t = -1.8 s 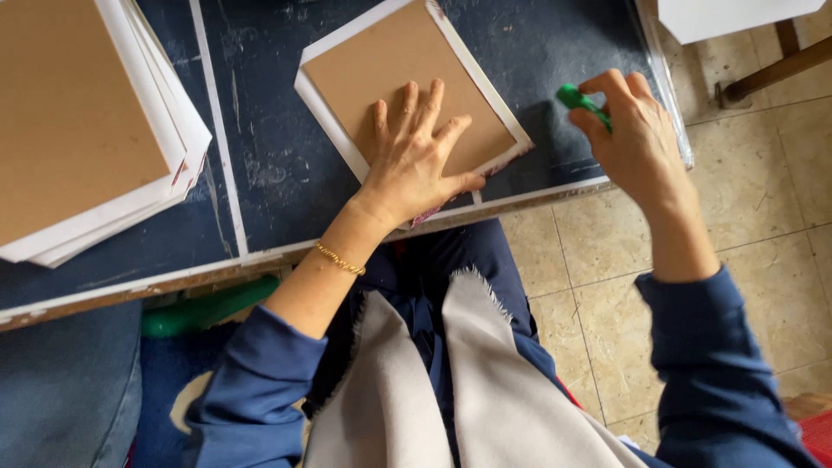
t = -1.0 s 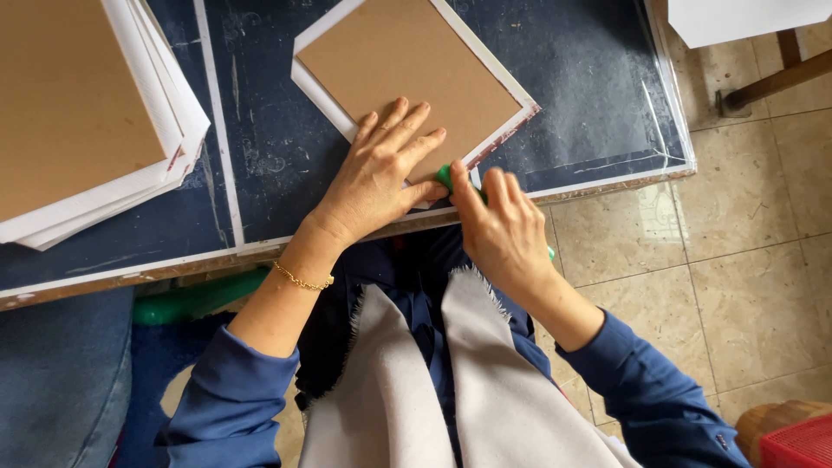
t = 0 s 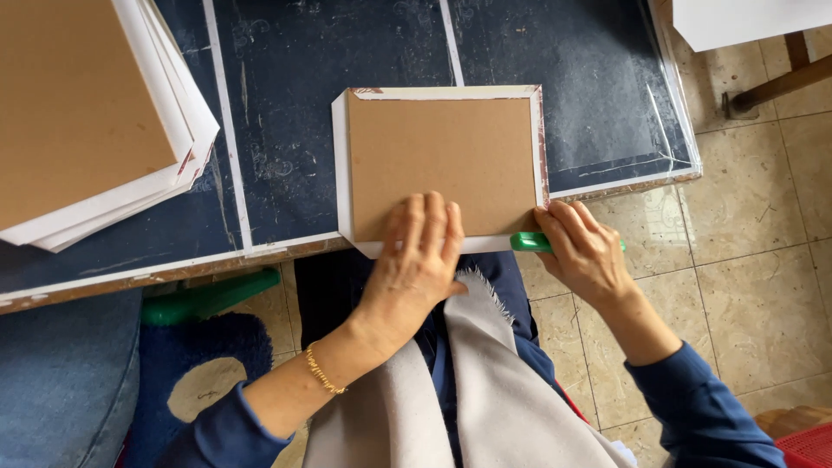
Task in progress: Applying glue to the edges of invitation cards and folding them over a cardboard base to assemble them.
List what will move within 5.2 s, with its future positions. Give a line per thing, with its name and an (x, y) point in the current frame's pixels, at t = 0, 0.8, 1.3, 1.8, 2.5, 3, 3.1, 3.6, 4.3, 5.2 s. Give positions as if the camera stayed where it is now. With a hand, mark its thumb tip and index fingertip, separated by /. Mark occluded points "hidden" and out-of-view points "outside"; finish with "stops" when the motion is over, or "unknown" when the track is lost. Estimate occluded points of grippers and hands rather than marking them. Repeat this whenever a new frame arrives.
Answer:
green plastic creasing tool: (553, 242) (557, 110) (518, 133) (543, 102) (580, 179) (589, 184) (588, 186) (568, 235) (568, 210) (525, 156)
floral invitation card with cardboard backing: (442, 166) (423, 113) (420, 116) (419, 119) (472, 120) (470, 127) (469, 127) (468, 115) (454, 142) (434, 105)
left hand: (459, 259)/(443, 205) (491, 165)/(475, 91) (457, 199)/(460, 130) (417, 192)/(423, 147) (400, 180)/(417, 166) (409, 216)/(420, 183) (410, 219)/(418, 184) (457, 264)/(439, 202) (460, 230)/(463, 224) (486, 182)/(478, 119)
right hand: (532, 235)/(532, 216) (552, 132)/(552, 108) (525, 139)/(527, 117) (527, 131)/(538, 106) (560, 184)/(562, 165) (570, 191)/(558, 164) (571, 190)/(555, 168) (554, 224)/(548, 190) (548, 214)/(542, 198) (540, 171)/(529, 144)

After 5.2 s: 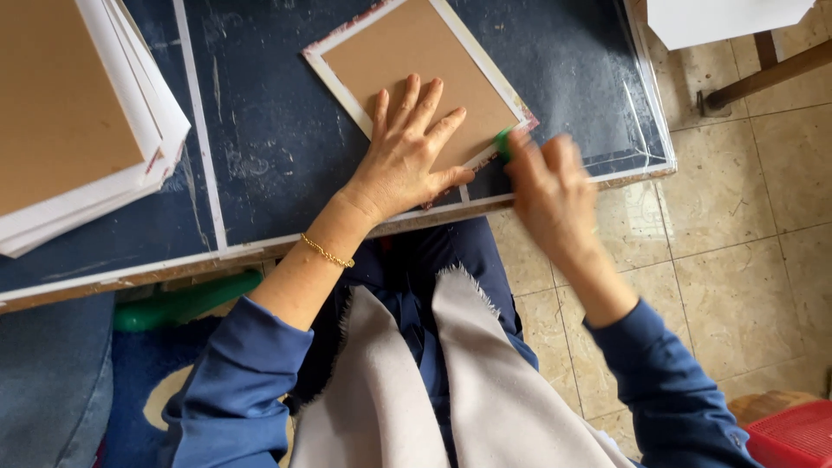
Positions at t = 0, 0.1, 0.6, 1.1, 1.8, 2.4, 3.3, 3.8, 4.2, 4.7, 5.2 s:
green plastic creasing tool: (510, 147) (487, 171) (500, 288) (468, 291) (377, 22) (441, 22) (442, 150) (605, 98) (598, 96) (599, 97) (513, 145)
floral invitation card with cardboard backing: (419, 94) (420, 88) (424, 82) (362, 48) (382, 117) (388, 117) (403, 115) outside hidden hidden hidden
floral invitation card with cardboard backing: (55, 101) (55, 101) (55, 101) (55, 101) (55, 101) (55, 101) (55, 101) (55, 101) (13, 91) (260, 104) (409, 108)
left hand: (471, 173)/(463, 108) (463, 178)/(461, 115) (485, 181)/(470, 135) (309, 133)/(283, 80) (343, 219)/(307, 148) (341, 220)/(300, 138) (388, 154)/(347, 37) outside (167, 59)/(40, 11) (341, 140)/(353, 139) (459, 155)/(453, 113)
right hand: (525, 162)/(513, 135) (506, 174)/(498, 147) (409, 269)/(403, 257) (455, 296)/(438, 281) (388, 39)/(375, 26) (440, 45)/(426, 24) (466, 167)/(443, 137) (599, 102)/(606, 75) (594, 101)/(602, 75) (596, 103)/(603, 78) (516, 138)/(514, 111)

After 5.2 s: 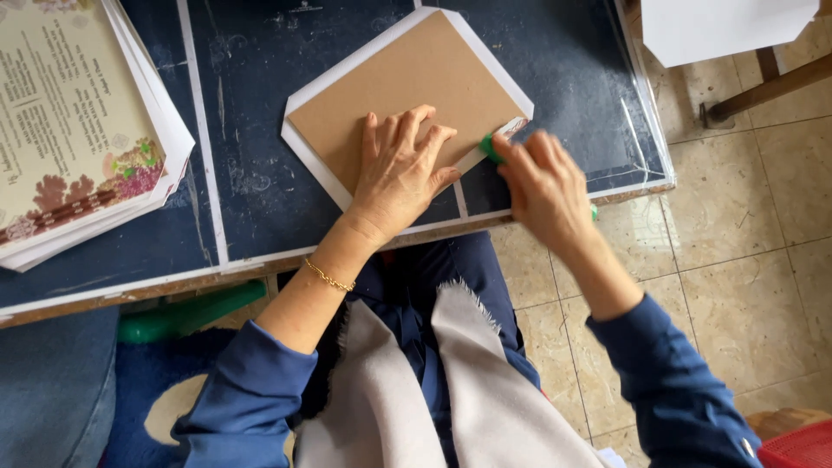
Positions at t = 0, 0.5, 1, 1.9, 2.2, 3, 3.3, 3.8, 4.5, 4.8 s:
green plastic creasing tool: (510, 159) (508, 121) (475, 147) (331, 254) (496, 248) (523, 155) (520, 162) (500, 137) (428, 221) (509, 254)
floral invitation card with cardboard backing: (407, 124) (388, 118) (359, 117) (385, 119) (413, 158) (398, 139) (384, 105) (379, 106) (375, 101) (411, 156)
left hand: (456, 168)/(450, 128) (410, 206)/(407, 155) (357, 158)/(357, 78) (367, 153)/(342, 80) (408, 210)/(378, 162) (468, 236)/(461, 152) (484, 167)/(455, 98) (441, 200)/(434, 139) (371, 121)/(379, 90) (426, 257)/(408, 179)
right hand: (512, 152)/(510, 126) (503, 146)/(504, 117) (479, 174)/(479, 135) (335, 252)/(310, 223) (469, 266)/(480, 219) (504, 181)/(515, 139) (509, 152)/(508, 123) (483, 150)/(485, 119) (405, 240)/(417, 188) (496, 242)/(498, 234)

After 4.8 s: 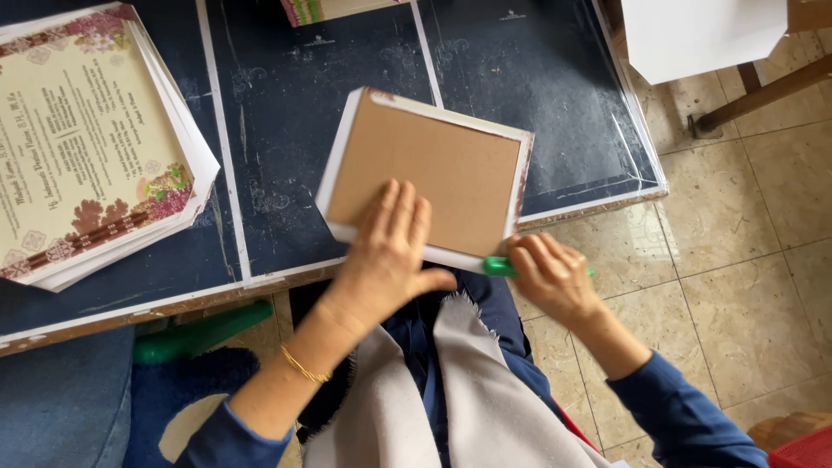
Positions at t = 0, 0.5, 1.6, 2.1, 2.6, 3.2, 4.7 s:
green plastic creasing tool: (517, 268) (562, 206) (469, 207) (428, 248) (539, 262) (538, 230) hidden
floral invitation card with cardboard backing: (426, 179) (435, 189) (424, 147) (427, 143) (450, 196) (442, 186) (440, 164)
left hand: (440, 273)/(421, 200) (465, 278)/(449, 226) (434, 233)/(429, 173) (405, 163)/(426, 169) (435, 271)/(416, 223) (466, 289)/(453, 228) (483, 247)/(492, 217)
right hand: (505, 257)/(506, 249) (535, 242)/(555, 223) (467, 211)/(460, 185) (423, 251)/(408, 216) (529, 258)/(518, 237) (517, 250)/(533, 225) (424, 342)/(422, 336)

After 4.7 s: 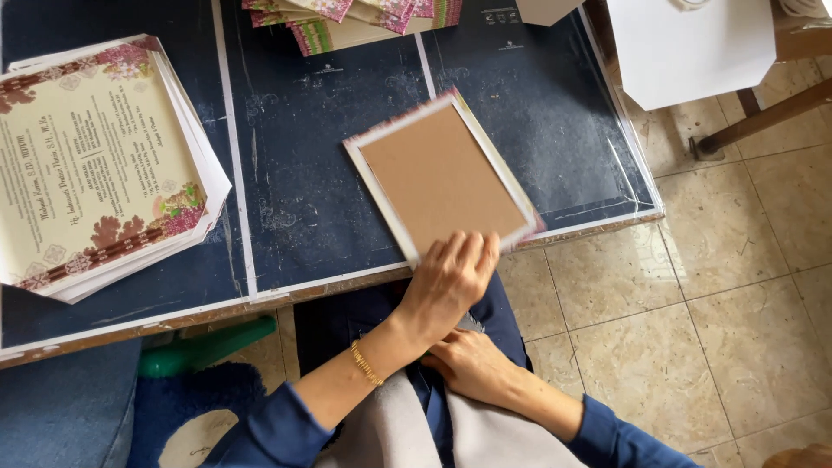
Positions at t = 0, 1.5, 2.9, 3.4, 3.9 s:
green plastic creasing tool: hidden (469, 127) (566, 132) (580, 133) (570, 175)
floral invitation card with cardboard backing: (442, 185) (390, 187) hidden hidden hidden
floral invitation card with cardboard backing: (91, 162) (91, 162) (88, 167) (430, 198) (413, 179)
left hand: (484, 265)/(492, 236) (389, 234)/(360, 133) (162, 150)/(154, 159) (353, 132)/(372, 109) (450, 223)/(447, 231)
right hand: (427, 359)/(424, 353) (455, 131)/(449, 116) (556, 130)/(565, 122) (580, 141)/(574, 114) (569, 183)/(571, 159)

